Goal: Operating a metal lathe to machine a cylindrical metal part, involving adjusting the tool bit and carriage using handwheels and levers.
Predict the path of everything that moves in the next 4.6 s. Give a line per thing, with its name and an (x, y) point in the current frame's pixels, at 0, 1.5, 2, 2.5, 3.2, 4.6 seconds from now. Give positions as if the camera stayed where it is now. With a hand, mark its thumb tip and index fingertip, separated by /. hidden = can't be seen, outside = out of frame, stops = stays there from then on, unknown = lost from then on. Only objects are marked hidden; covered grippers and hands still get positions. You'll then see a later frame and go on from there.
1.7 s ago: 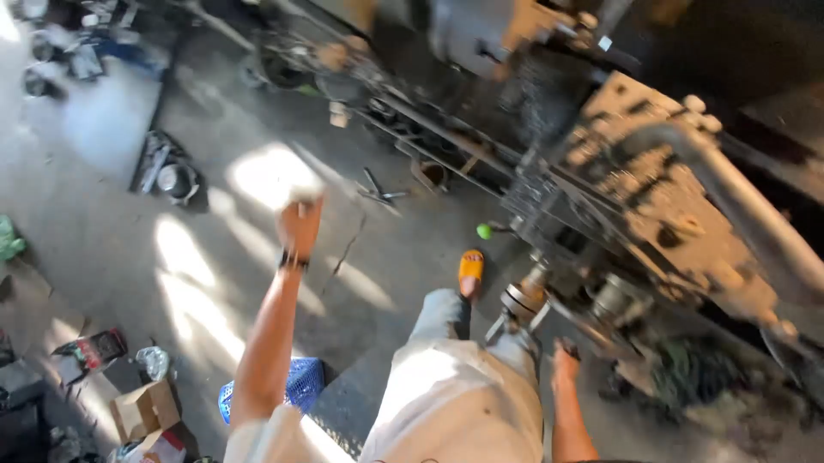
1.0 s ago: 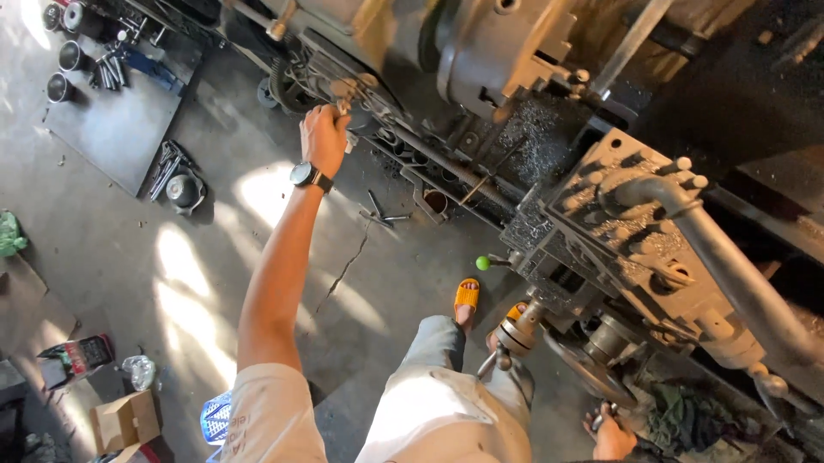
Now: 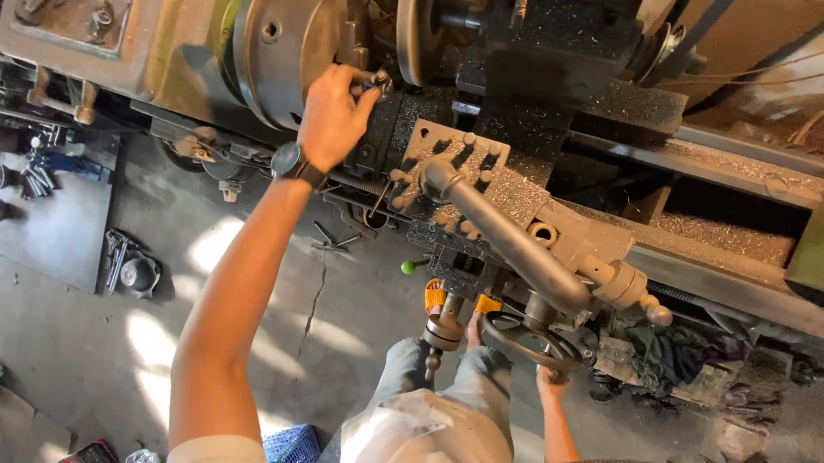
small metal rocker arm: (373, 84) (387, 97) (387, 95) (384, 95) (377, 95) (380, 89)
lathe carriage with tool post: (451, 180) (425, 189) (442, 192) (417, 189) (425, 188) (423, 184)
left hand: (377, 89)/(365, 85) (406, 101)/(379, 101) (394, 102)/(390, 95) (399, 102)/(380, 99) (386, 101)/(383, 92) (395, 95)/(376, 94)
right hand: (571, 374)/(558, 365) (549, 389)/(552, 392) (548, 399)/(524, 398) (551, 386)/(559, 384) (479, 353)/(477, 334) (553, 383)/(556, 379)

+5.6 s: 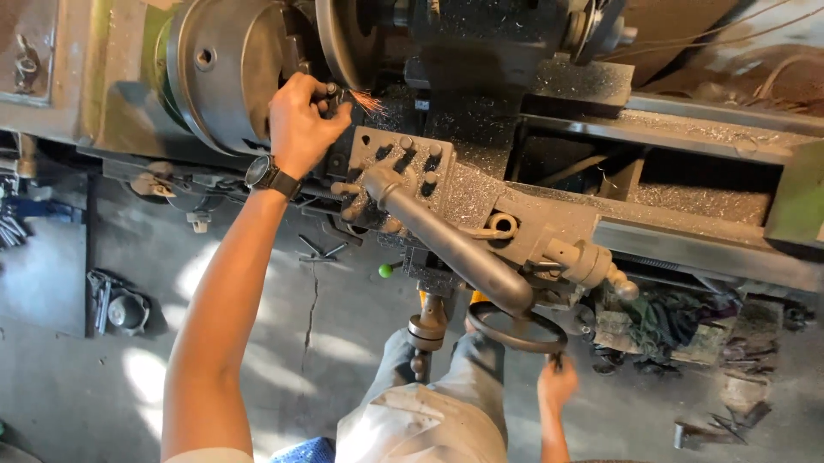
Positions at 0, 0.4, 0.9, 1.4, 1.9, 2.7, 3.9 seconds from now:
lathe carriage with tool post: (397, 179) (407, 179) (397, 180) (404, 181) (421, 184) (439, 179) (440, 168)
left hand: (342, 104)/(326, 103) (336, 104)/(329, 97) (336, 106)/(331, 97) (341, 106)/(335, 98) (337, 109)/(336, 98) (342, 109)/(345, 95) (341, 102)/(319, 81)
right hand: (550, 358)/(554, 353) (494, 343)/(494, 339) (535, 345)/(524, 343) (515, 344)/(501, 343) (498, 351)/(495, 332) (555, 370)/(530, 366) (495, 337)/(499, 353)

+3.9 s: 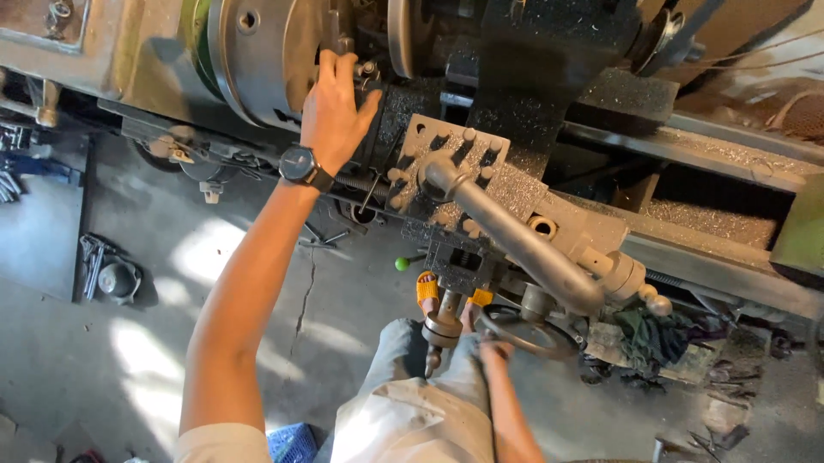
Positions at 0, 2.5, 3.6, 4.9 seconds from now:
small metal rocker arm: (364, 77) (298, 286) (340, 314) (348, 343)
large carriage handwheel: (528, 332) hidden (555, 338) (555, 338)
cross-slide ball crank with dial: (440, 333) (440, 333) (461, 350) (458, 344)
lathe carriage with tool post: (451, 170) hidden (551, 154) (525, 163)
left hand: (374, 94)/(356, 71) (302, 282)/(301, 281) (332, 326)/(334, 319) (351, 348)/(348, 344)
right hand: (492, 343)/(494, 359) (580, 381)/(569, 395) (466, 344)/(463, 345) (455, 351)/(471, 357)

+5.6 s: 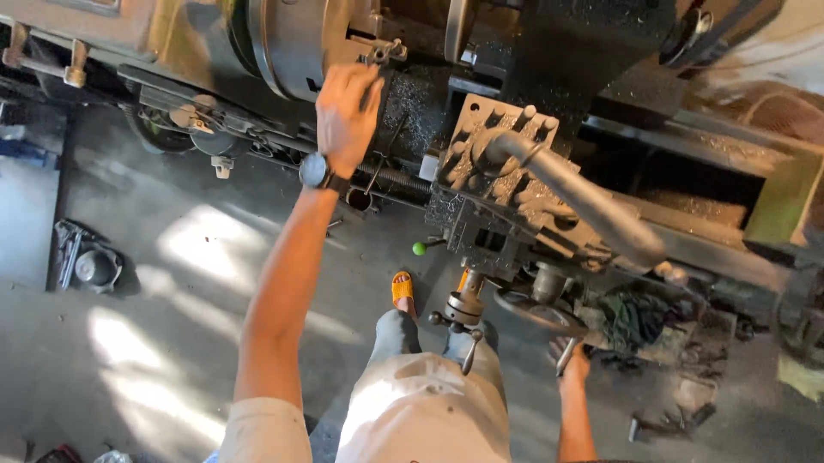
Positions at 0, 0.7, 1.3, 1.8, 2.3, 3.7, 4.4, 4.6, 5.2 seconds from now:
small metal rocker arm: (380, 58) (398, 43) (404, 64) (411, 60) (405, 66) (394, 57) (396, 64) (402, 61) (401, 58)
large carriage handwheel: (541, 313) (531, 321) (530, 321) (513, 314) (527, 314) (505, 309) (521, 311) (522, 312) (509, 310)
lathe carriage with tool post: (502, 152) (488, 156) (486, 157) (469, 150) (514, 143) (441, 149) (502, 144) (489, 147) (454, 145)
left hand: (378, 82)/(374, 75) (390, 65)/(390, 75) (415, 66)/(408, 55) (427, 67)/(404, 70) (416, 70)/(408, 60) (409, 66)/(397, 62) (404, 67)/(399, 58) (410, 65)/(406, 55) (416, 60)/(398, 57)
right hand: (580, 343)/(565, 341) (515, 314)/(514, 325) (563, 351)/(546, 356) (541, 347)/(545, 343) (518, 340)/(501, 337) (508, 321)/(512, 317) (513, 338)/(497, 338) (485, 324)/(469, 325) (523, 328)/(522, 325)

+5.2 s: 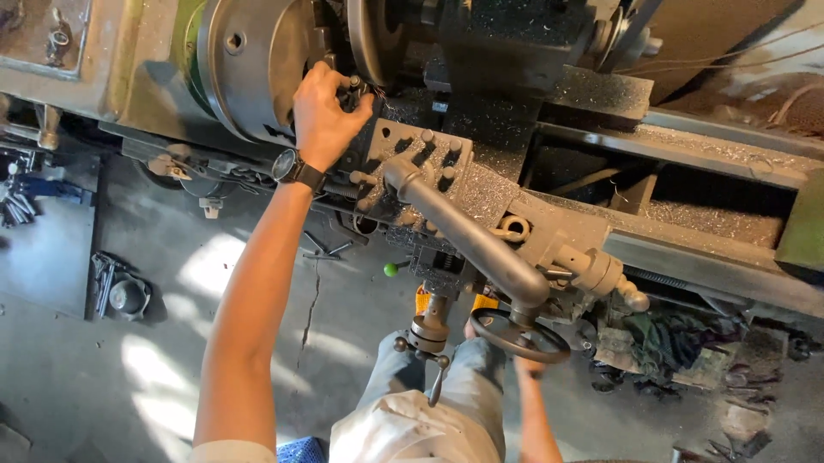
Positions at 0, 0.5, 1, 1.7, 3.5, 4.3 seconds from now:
small metal rocker arm: (352, 91) (350, 90) (350, 94) (337, 83) hidden (21, 23)
small metal rocker arm: (58, 39) (58, 39) (58, 39) (58, 39) (84, 80) (323, 76)
large carriage handwheel: (519, 334) (527, 338) (516, 338) (526, 333) (544, 327) (537, 348)
lathe carriage with tool post: (416, 172) (428, 173) (410, 177) (420, 171) (400, 184) (456, 196)
left hand: (368, 92)/(348, 90) (359, 94)/(355, 86) (364, 95)/(345, 92) (345, 89)/(339, 85) (94, 69)/(91, 65) (319, 92)/(318, 104)
right hand: (533, 354)/(532, 351) (486, 352)/(485, 350) (532, 354)/(533, 356) (486, 368)/(489, 364) (580, 368)/(582, 378) (552, 361)/(559, 364)

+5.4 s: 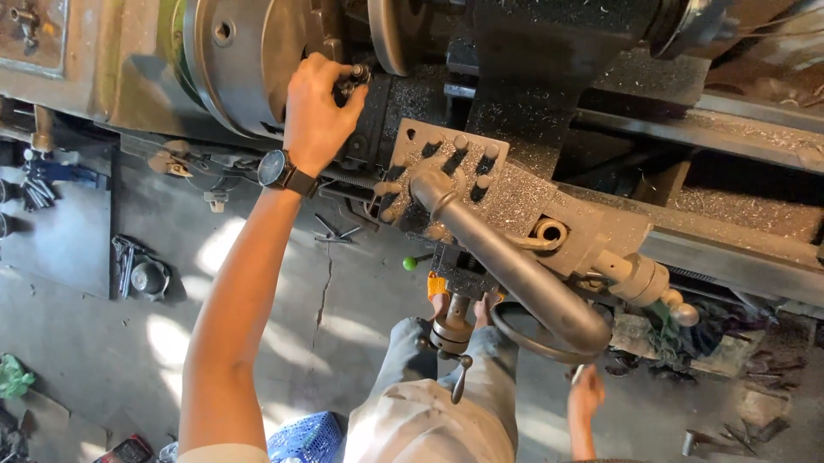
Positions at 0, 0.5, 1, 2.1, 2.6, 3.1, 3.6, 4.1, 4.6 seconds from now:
lathe carriage with tool post: (447, 177) (431, 173) (440, 177) (438, 180) (425, 171) (445, 167) (430, 165) stops
left hand: (364, 87)/(351, 80) (385, 88)/(359, 93) (373, 92)/(357, 89) (372, 94)/(357, 89) (374, 87)/(352, 89) stops
right hand: (565, 369)/(571, 368) (567, 365)/(570, 362) (509, 348)/(493, 353) (520, 365)/(506, 358) (564, 361)/(569, 359) (510, 350)/(497, 350) (545, 336)/(551, 332) (491, 341)/(491, 325) (524, 328)/(529, 329)

